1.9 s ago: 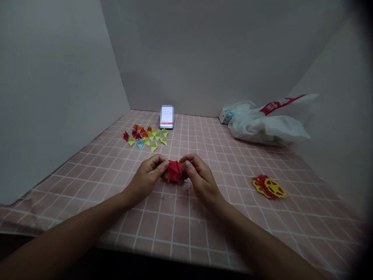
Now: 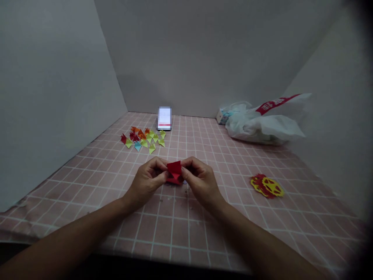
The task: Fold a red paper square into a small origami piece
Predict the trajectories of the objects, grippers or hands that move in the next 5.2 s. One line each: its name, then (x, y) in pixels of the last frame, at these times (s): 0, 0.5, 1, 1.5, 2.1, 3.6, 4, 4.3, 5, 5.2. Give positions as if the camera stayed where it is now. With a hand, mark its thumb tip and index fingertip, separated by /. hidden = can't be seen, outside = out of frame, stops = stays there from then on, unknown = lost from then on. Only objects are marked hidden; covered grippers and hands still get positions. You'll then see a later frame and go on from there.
red origami paper: (174, 170) (173, 171) (172, 176) (172, 176) (172, 176) (173, 177) (173, 177) (173, 177) (172, 176) (169, 173)
left hand: (172, 173)/(166, 173) (168, 168)/(169, 165) (172, 174)/(170, 176) (171, 175)/(168, 178) (172, 174)/(168, 178) (172, 174)/(171, 178) (173, 174)/(171, 178) (172, 174)/(171, 177) (173, 173)/(171, 176) (169, 167)/(166, 168)
right hand: (178, 168)/(179, 171) (174, 171)/(181, 173) (173, 175)/(179, 177) (173, 172)/(176, 174) (174, 174)/(178, 179) (174, 175)/(178, 179) (174, 175)/(178, 178) (173, 175)/(178, 178) (173, 173)/(176, 177) (174, 169)/(174, 176)

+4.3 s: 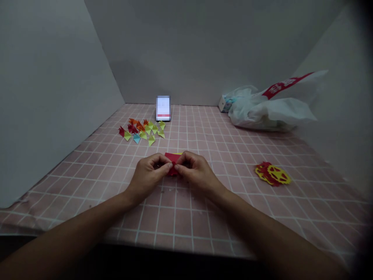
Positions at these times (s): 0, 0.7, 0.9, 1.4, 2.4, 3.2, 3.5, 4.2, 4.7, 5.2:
left hand: (172, 165)/(172, 168) (173, 164)/(172, 167) (169, 158)/(166, 159) (170, 159)/(168, 158) (170, 160)/(169, 161) (174, 163)/(174, 168) (174, 162)/(172, 167) (171, 159)/(167, 161) (173, 160)/(169, 164) (170, 157)/(167, 162)
right hand: (174, 166)/(179, 169) (174, 164)/(177, 168) (174, 160)/(175, 167) (170, 169)/(175, 171) (173, 167)/(172, 159) (175, 164)/(177, 168) (174, 163)/(177, 165) (178, 161)/(181, 166) (168, 168)/(168, 171) (169, 167)/(169, 168)

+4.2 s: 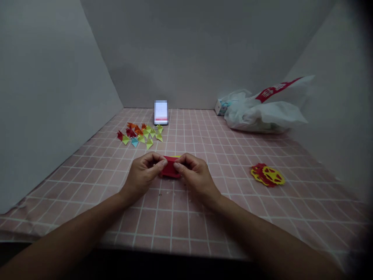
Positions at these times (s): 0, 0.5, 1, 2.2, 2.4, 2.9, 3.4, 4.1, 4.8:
left hand: (168, 162)/(164, 164) (169, 163)/(166, 167) (167, 160)/(164, 165) (168, 162)/(167, 167) (169, 163)/(169, 168) (170, 165)/(171, 170) (171, 168)/(169, 173) (169, 171)/(167, 177) (175, 168)/(174, 170)
right hand: (175, 164)/(177, 169) (165, 171)/(165, 173) (166, 170)/(166, 171) (172, 161)/(172, 170) (172, 160)/(174, 167) (172, 164)/(174, 171) (172, 165)/(176, 173) (171, 168)/(174, 176) (172, 164)/(177, 170)

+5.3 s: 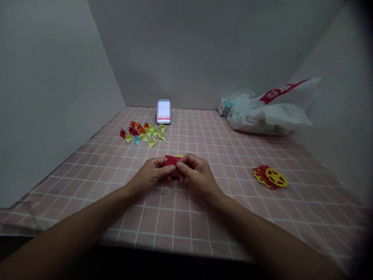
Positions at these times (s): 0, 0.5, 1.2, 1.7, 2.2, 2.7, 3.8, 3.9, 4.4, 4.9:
left hand: (178, 167)/(178, 171) (175, 164)/(172, 167) (176, 163)/(173, 167) (178, 169)/(177, 172) (176, 166)/(172, 171) (173, 163)/(169, 169) (173, 163)/(168, 170) (171, 162)/(168, 168) (175, 164)/(171, 166) (175, 165)/(170, 158)
right hand: (176, 163)/(180, 169) (176, 162)/(181, 167) (172, 166)/(177, 172) (174, 165)/(178, 169) (175, 162)/(180, 168) (173, 163)/(179, 169) (169, 170)/(170, 177) (171, 168)/(173, 176) (175, 165)/(177, 164) (175, 165)/(176, 164)

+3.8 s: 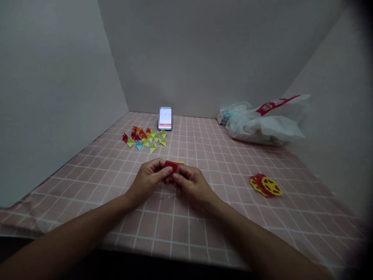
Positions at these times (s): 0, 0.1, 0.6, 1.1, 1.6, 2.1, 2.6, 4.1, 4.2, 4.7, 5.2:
left hand: (174, 169)/(169, 175) (172, 168)/(169, 173) (176, 170)/(172, 171) (176, 171)/(171, 163) stops
right hand: (170, 175)/(170, 182) (172, 173)/(174, 181) (175, 170)/(177, 170) (176, 170)/(176, 169) (177, 168)/(178, 168) (173, 170)/(174, 168) (176, 167)/(177, 166) (176, 166)/(178, 166) (177, 166)/(178, 167) (175, 167)/(177, 168) (171, 175)/(173, 164)

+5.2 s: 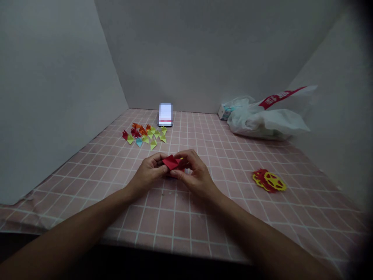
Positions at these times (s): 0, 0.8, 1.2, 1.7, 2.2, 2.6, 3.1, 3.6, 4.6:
left hand: (173, 168)/(173, 161) (176, 168)/(177, 164) (175, 167)/(177, 165) (174, 166)/(176, 168) (176, 169)/(176, 166) (174, 165)/(173, 167) stops
right hand: (171, 171)/(173, 160) (177, 166)/(179, 170) (177, 165)/(181, 171) (177, 166)/(181, 168) (178, 165)/(181, 170) (177, 164)/(178, 168) (176, 166)/(180, 170) stops

